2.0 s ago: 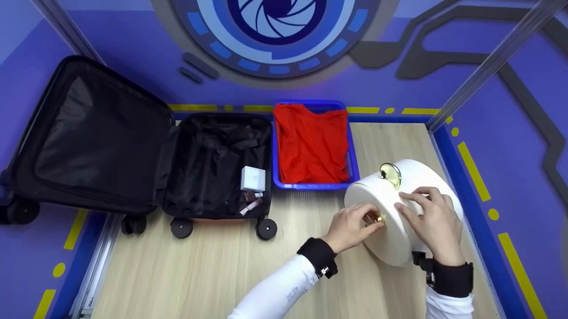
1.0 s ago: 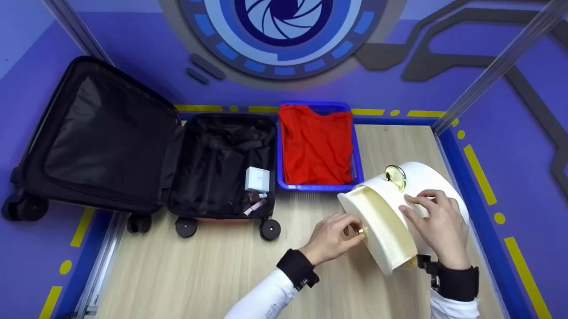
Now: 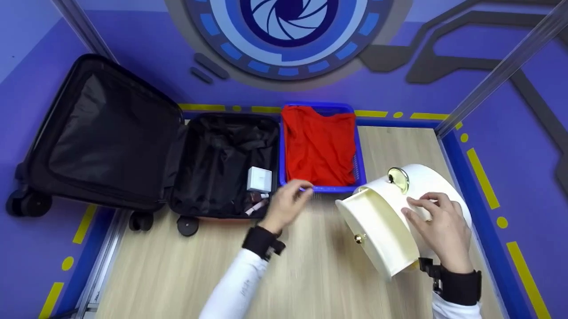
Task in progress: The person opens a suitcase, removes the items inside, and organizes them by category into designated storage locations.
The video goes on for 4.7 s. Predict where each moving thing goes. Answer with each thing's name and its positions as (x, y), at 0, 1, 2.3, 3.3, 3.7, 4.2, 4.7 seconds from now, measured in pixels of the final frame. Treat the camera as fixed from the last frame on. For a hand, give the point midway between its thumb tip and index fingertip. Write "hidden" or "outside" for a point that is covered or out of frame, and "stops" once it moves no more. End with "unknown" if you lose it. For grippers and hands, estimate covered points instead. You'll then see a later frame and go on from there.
small white square box: (259, 179) (261, 179) (308, 173) (372, 207) (377, 215) stops
left hand: (315, 192) (257, 183) (297, 167) (362, 197) (369, 204) (366, 210) (355, 215)

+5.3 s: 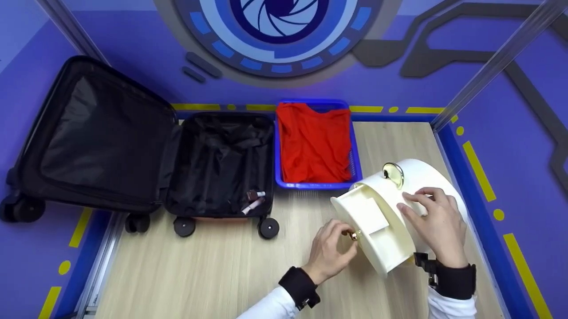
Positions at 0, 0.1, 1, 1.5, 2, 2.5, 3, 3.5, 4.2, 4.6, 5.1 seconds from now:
arched top drawer with gold knob: (370, 228) (370, 228) (381, 220) (384, 216) stops
white middle drawer with gold knob: hidden hidden hidden hidden (373, 228) (372, 226) (371, 225) (368, 233) (363, 237) stops
left hand: (357, 239) (358, 239) (378, 226) (384, 222) (377, 223) (372, 229) (372, 230) (356, 238) (344, 246) (321, 215) (266, 182)

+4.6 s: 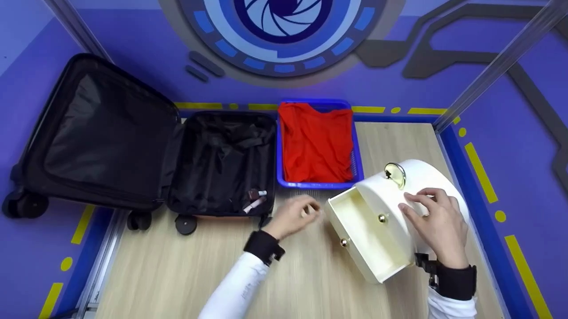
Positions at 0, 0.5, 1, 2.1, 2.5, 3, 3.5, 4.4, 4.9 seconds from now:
dark red nail polish bottle with white cap: (257, 194) (257, 194) (260, 193) (266, 171) (306, 170) (353, 202) (363, 230) (365, 229) (361, 226)
left hand: (322, 214) (268, 181) (259, 199) (269, 173) (306, 171) (353, 205) (360, 232) (364, 227) (350, 222)

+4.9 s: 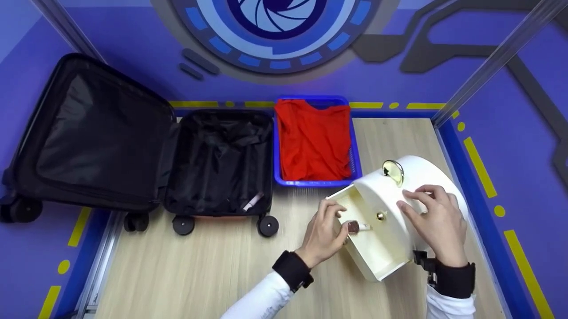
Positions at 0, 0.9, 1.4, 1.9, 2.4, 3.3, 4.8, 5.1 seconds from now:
white middle drawer with gold knob: (364, 237) (362, 235) (366, 231) (371, 224) stops
left hand: (348, 220) (346, 244) (355, 237) (369, 229) (370, 228) (371, 230) (363, 234) (361, 235)

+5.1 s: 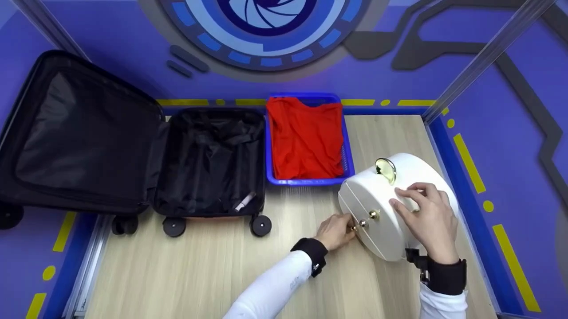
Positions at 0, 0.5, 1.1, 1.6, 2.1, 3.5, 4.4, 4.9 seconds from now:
white bottom drawer with gold knob: (356, 229) (356, 229) (356, 229) (351, 236) (348, 240) stops
pink lip gloss tube: (245, 202) (245, 202) (245, 202) (245, 202) (245, 202) hidden (247, 181) (291, 175)
left hand: (354, 233) (356, 232) (355, 235) (343, 243) (335, 248) (253, 197) (250, 186) (291, 179)

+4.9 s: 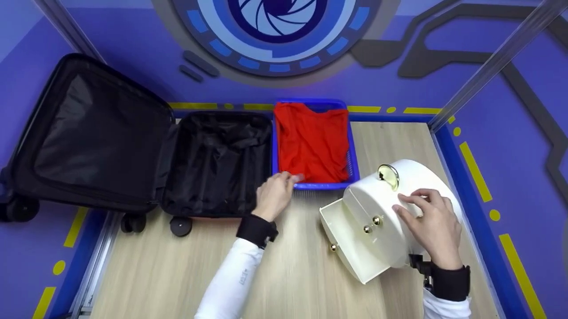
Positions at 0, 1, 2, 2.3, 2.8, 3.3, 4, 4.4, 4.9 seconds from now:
white bottom drawer with gold knob: (351, 242) (351, 242) (351, 242) (352, 243) (356, 241) (357, 236) (359, 233) (358, 220) (358, 220)
pink lip gloss tube: (296, 178) hidden (345, 252) (345, 252) hidden hidden hidden hidden hidden
left hand: (297, 182) (353, 243) (325, 230) (337, 250) (345, 247) (355, 238) (360, 235) (318, 221) (273, 212)
right hand: (400, 207) (400, 207) (400, 207) (400, 207) (399, 207) (399, 209) (400, 208) (396, 210) (376, 218)

